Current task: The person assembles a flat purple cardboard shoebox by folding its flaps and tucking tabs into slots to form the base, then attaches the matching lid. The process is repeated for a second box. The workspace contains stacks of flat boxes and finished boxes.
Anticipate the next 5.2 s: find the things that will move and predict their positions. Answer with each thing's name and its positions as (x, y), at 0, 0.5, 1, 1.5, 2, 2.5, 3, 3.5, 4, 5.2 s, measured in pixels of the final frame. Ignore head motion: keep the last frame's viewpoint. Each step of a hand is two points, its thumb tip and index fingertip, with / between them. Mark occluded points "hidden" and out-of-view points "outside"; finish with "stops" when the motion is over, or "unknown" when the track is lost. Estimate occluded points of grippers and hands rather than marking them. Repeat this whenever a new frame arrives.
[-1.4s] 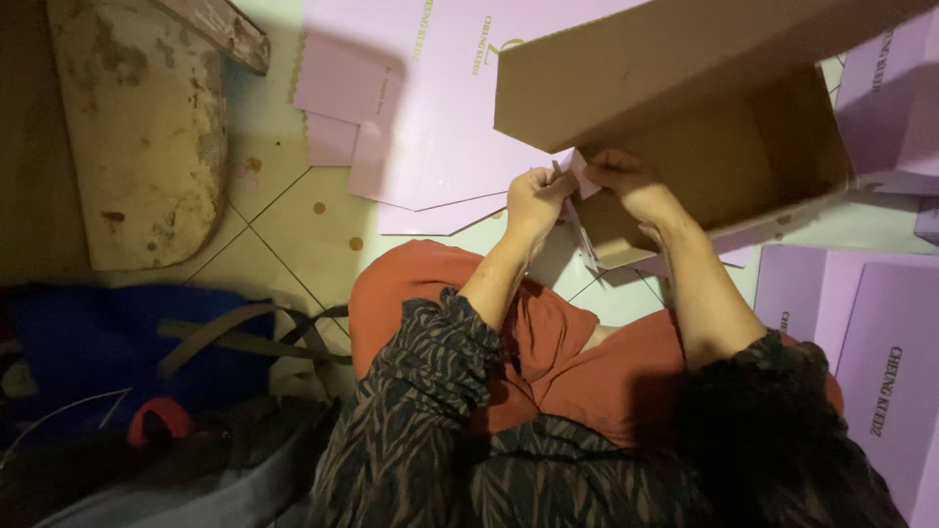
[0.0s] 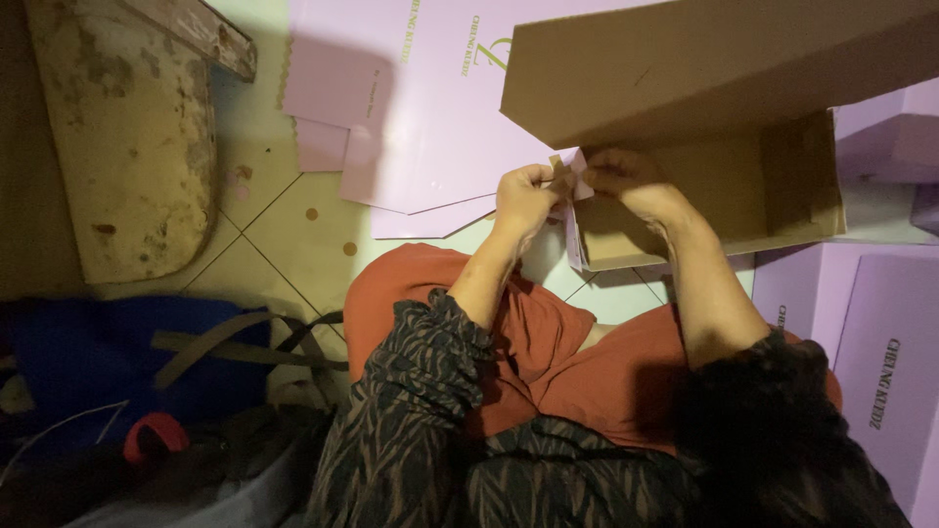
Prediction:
purple cardboard shoebox with hinged lid: (701, 139) (704, 141) (698, 151) (692, 136) (691, 131) (631, 132) (625, 126) (626, 111) (636, 124) (654, 112)
left hand: (571, 177)/(567, 187) (580, 173)/(568, 183) (573, 169)/(566, 153) (573, 183)/(563, 175) (576, 176)/(564, 169) (507, 143)/(474, 106) (501, 125)/(476, 87) (477, 90)/(464, 82) (490, 111)/(500, 74) (547, 178)/(542, 33)
right hand: (589, 175)/(582, 168) (593, 176)/(587, 174) (582, 184)/(587, 181) (582, 180)/(581, 186) (580, 191)/(570, 183) (779, 170)/(828, 146) (762, 147)/(780, 125) (816, 103)/(876, 79) (766, 122)/(777, 121) (910, 112)/outside

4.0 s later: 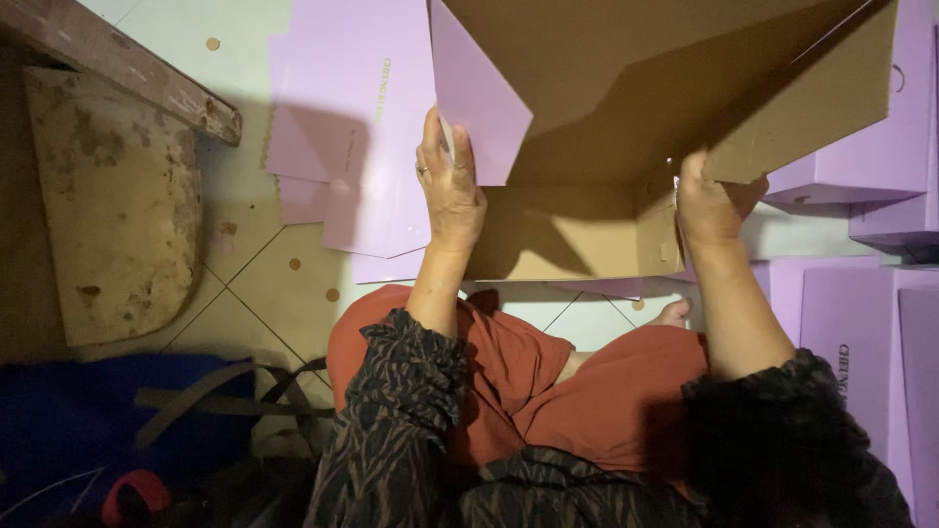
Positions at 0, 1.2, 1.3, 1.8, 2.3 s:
purple cardboard shoebox with hinged lid: (590, 164) (597, 152) (594, 155) (601, 161) (614, 160)
left hand: (457, 160)/(459, 128) (504, 215)/(481, 94) (500, 213)/(480, 95) (493, 227)/(485, 128) (504, 264)/(497, 153)
right hand: (706, 156)/(716, 154) (823, 140)/outside (824, 149)/(935, 100) (902, 153)/outside outside

